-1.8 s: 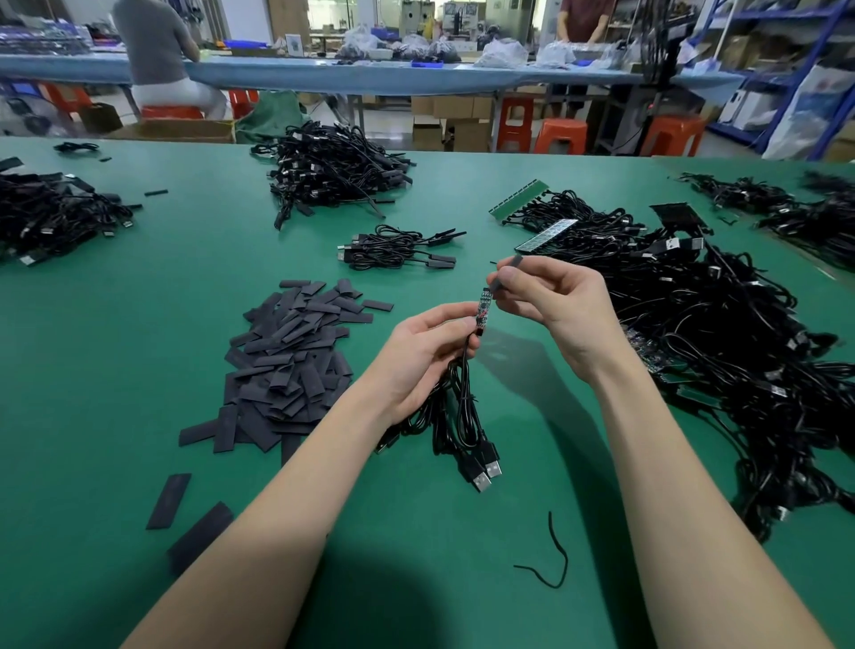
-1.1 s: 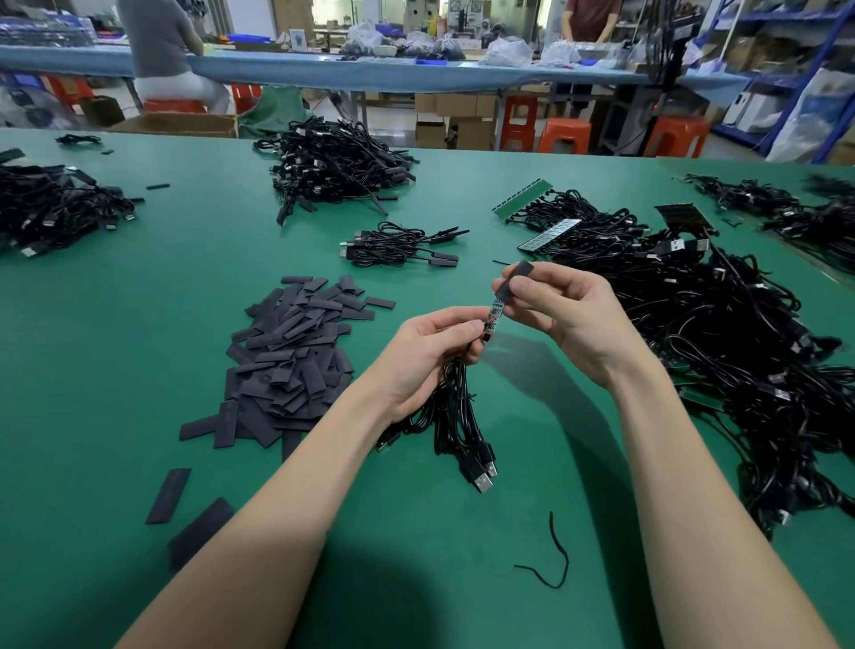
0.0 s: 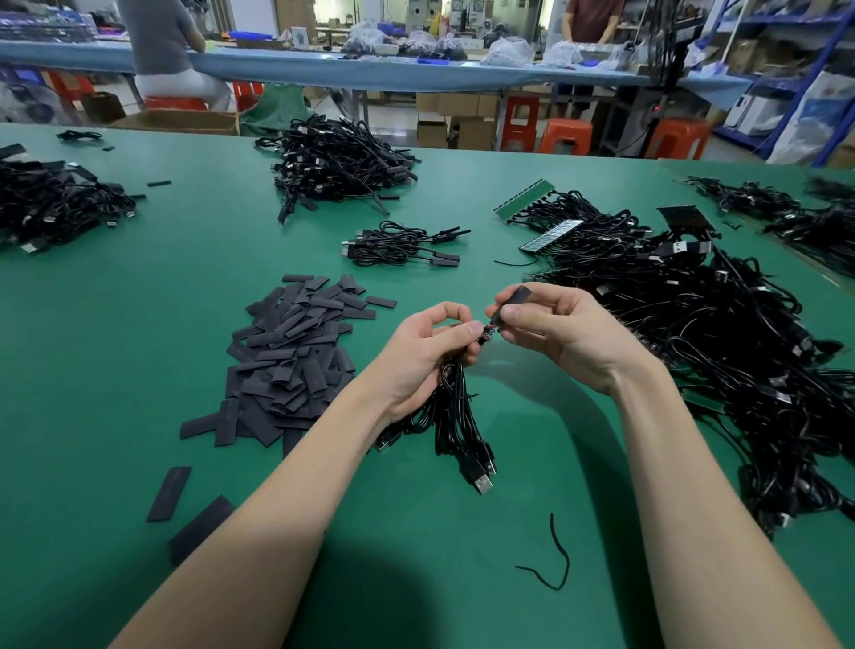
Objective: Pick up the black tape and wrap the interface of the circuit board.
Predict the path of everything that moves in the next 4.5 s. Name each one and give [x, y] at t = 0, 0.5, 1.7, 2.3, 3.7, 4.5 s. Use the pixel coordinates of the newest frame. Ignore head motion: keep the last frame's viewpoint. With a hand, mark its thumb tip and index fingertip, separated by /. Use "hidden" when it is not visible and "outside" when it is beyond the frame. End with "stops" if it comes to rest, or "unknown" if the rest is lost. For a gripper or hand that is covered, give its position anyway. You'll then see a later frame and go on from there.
black USB cable with small circuit board: [456, 399] [459, 392] [458, 394] [457, 387] [459, 335] [412, 243]
black tape sleeve: [510, 305] [514, 300] [505, 310] [492, 296] [520, 243] [445, 255]
left hand: [479, 333]/[472, 325] [487, 332]/[481, 319] [494, 336]/[480, 326] [484, 325]/[473, 315] [475, 295]/[462, 281] [400, 248]/[410, 232]
right hand: [506, 317]/[498, 305] [509, 304]/[501, 297] [499, 317]/[491, 318] [492, 289]/[485, 267] [540, 260]/[534, 267] [486, 315]/[482, 320]

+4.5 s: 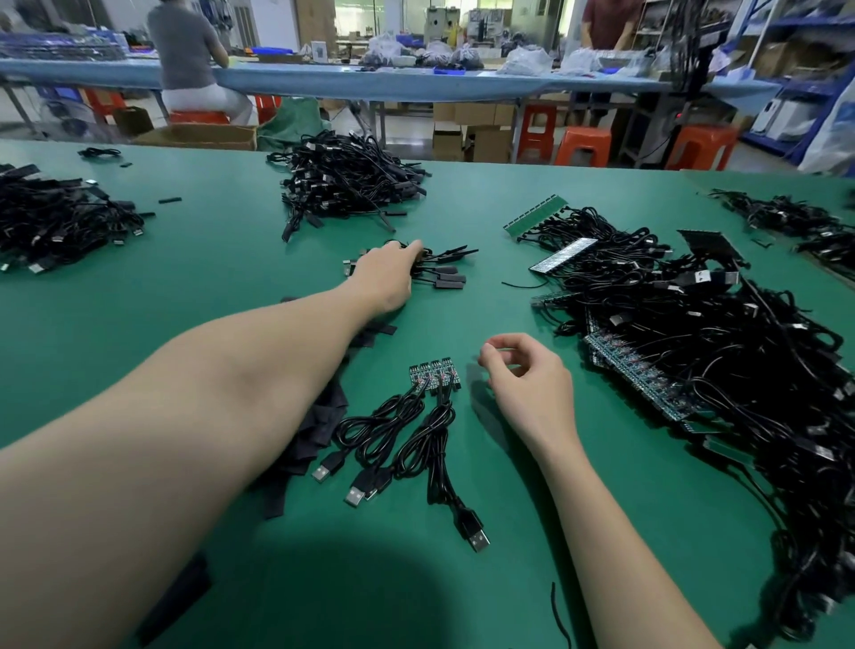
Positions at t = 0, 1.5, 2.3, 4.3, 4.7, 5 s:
black USB cable with small circuit board: [414, 266] [392, 264] [392, 264] hidden hidden hidden
circuit board strip with attached USB cables: [398, 416] [402, 423] [413, 409] [372, 421] stops
black USB cable with small circuit board: [429, 439] [433, 452] [470, 427] [494, 396] [485, 406] [477, 414]
left hand: [403, 269]/[414, 253] [456, 357]/[447, 347] [455, 338]/[438, 321] [495, 362]/[493, 345] unknown
right hand: [489, 347]/[485, 351] [453, 369]/[458, 352] [506, 345]/[509, 338] [295, 403]/[293, 375] [308, 352]/[331, 346] [351, 330]/[329, 311]

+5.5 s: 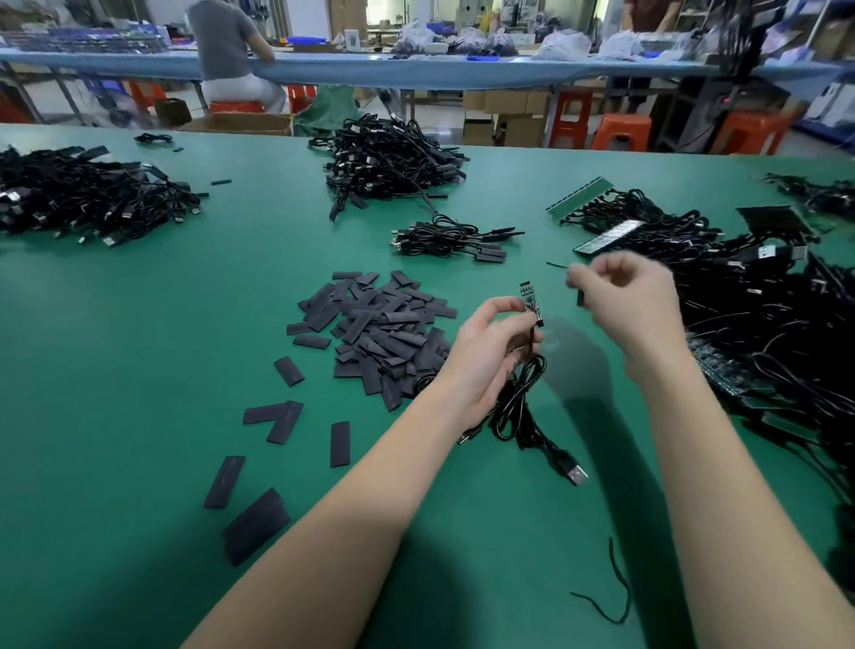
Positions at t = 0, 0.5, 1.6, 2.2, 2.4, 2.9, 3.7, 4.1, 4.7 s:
black USB cable with small circuit board: [516, 395] [523, 406] [531, 423] [518, 404] stops
black tape sleeve: [581, 292] [579, 290] [582, 316] [590, 311] [591, 310] [584, 316] [569, 309] [573, 311] [577, 320]
left hand: [533, 323]/[529, 312] [543, 325]/[542, 315] [563, 347]/[550, 330] [564, 345]/[559, 334] [562, 339]/[557, 332] [565, 344]/[559, 335] [557, 338]/[551, 326] [557, 339]/[548, 332] [566, 347]/[559, 341]
right hand: [570, 270]/[579, 277] [580, 283]/[583, 273] [583, 315]/[577, 296] [590, 307]/[581, 299] [587, 315]/[587, 302] [578, 326]/[575, 310] [570, 313]/[555, 302] [571, 312]/[561, 314] [573, 326]/[560, 324]

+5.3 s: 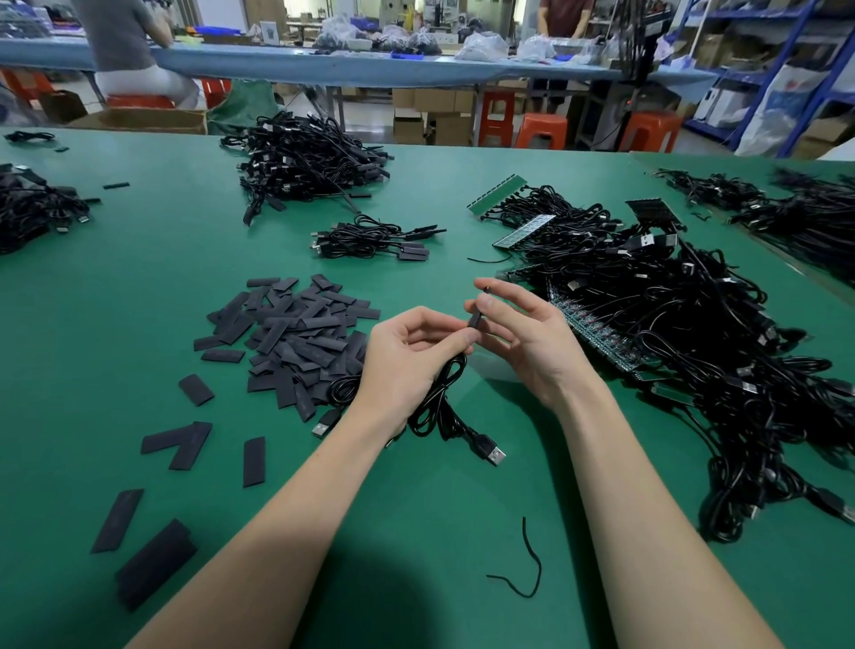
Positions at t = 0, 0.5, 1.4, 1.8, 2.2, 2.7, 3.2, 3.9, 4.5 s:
left hand: [476, 340]/[464, 331] [477, 340]/[464, 334] [475, 337]/[466, 332] [475, 338]/[465, 334] [474, 336]/[462, 333] [468, 337]/[457, 333] [472, 332]/[462, 327] [466, 327]/[458, 323] [462, 326]/[455, 322]
right hand: [479, 300]/[473, 284] [478, 301]/[475, 285] [475, 300]/[476, 283] [478, 300]/[479, 284] [482, 296]/[485, 280] [462, 301]/[445, 302] [477, 288]/[467, 266] [478, 285]/[479, 273] [470, 298]/[470, 273]

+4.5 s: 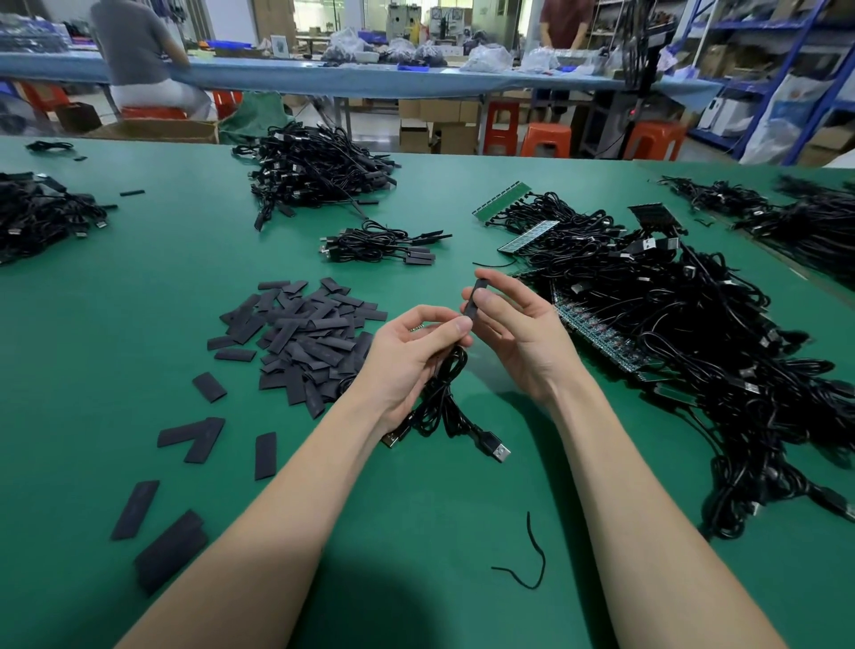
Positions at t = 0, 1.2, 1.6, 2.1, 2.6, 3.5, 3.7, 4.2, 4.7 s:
circuit board strip with attached USB cables: [346, 388] [346, 388] [346, 388] [346, 388] [387, 371] [409, 355] [407, 356] [409, 365] [397, 398]
black USB cable with small circuit board: [438, 389] [426, 254] [391, 242] [380, 249] [357, 254] stops
black tape sleeve: [474, 300] [496, 223] [417, 252] [399, 261] stops
black USB cable with small circuit board: hidden [443, 401] [443, 401] [443, 401] [443, 398] [452, 392] [450, 394] [455, 395] [459, 393]
left hand: [468, 325]/[461, 322] [466, 232]/[464, 242] [393, 239]/[392, 243] [379, 259]/[379, 253] [406, 296]/[415, 294] [446, 304]/[446, 292] [446, 305]/[451, 296] [451, 307]/[448, 298] [461, 299]/[459, 302]
right hand: [476, 298]/[475, 274] [511, 268]/[482, 274] [475, 280]/[458, 289] [464, 288]/[451, 298] [424, 323]/[427, 325] [451, 290]/[447, 290] [448, 295]/[446, 296] [452, 295]/[453, 300] [461, 294]/[462, 296]

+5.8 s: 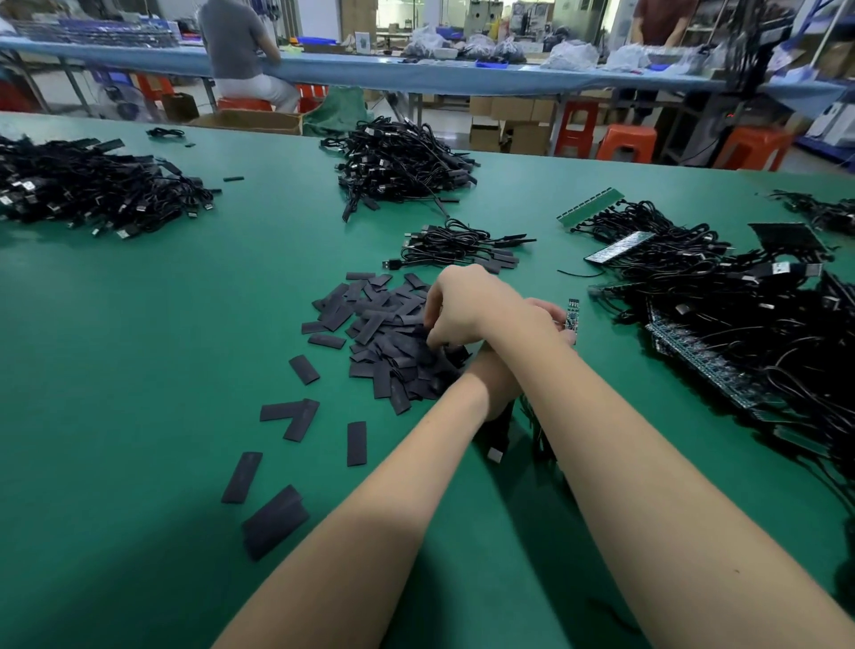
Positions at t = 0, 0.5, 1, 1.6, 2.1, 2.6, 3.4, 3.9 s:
black USB cable with small circuit board: hidden [535, 408] [528, 409] [518, 413] [509, 412] [506, 408] [514, 392] [516, 392]
black tape sleeve: hidden [584, 241] [607, 280] [596, 287] [590, 309] [576, 312] [575, 301] [577, 301]
right hand: [430, 336]/[428, 324] [565, 253]/[590, 254] [611, 279]/[603, 264] [588, 293]/[588, 283] [589, 312]/[593, 296] [573, 317]/[573, 303] [573, 301]/[567, 299] [573, 300]/[570, 295]

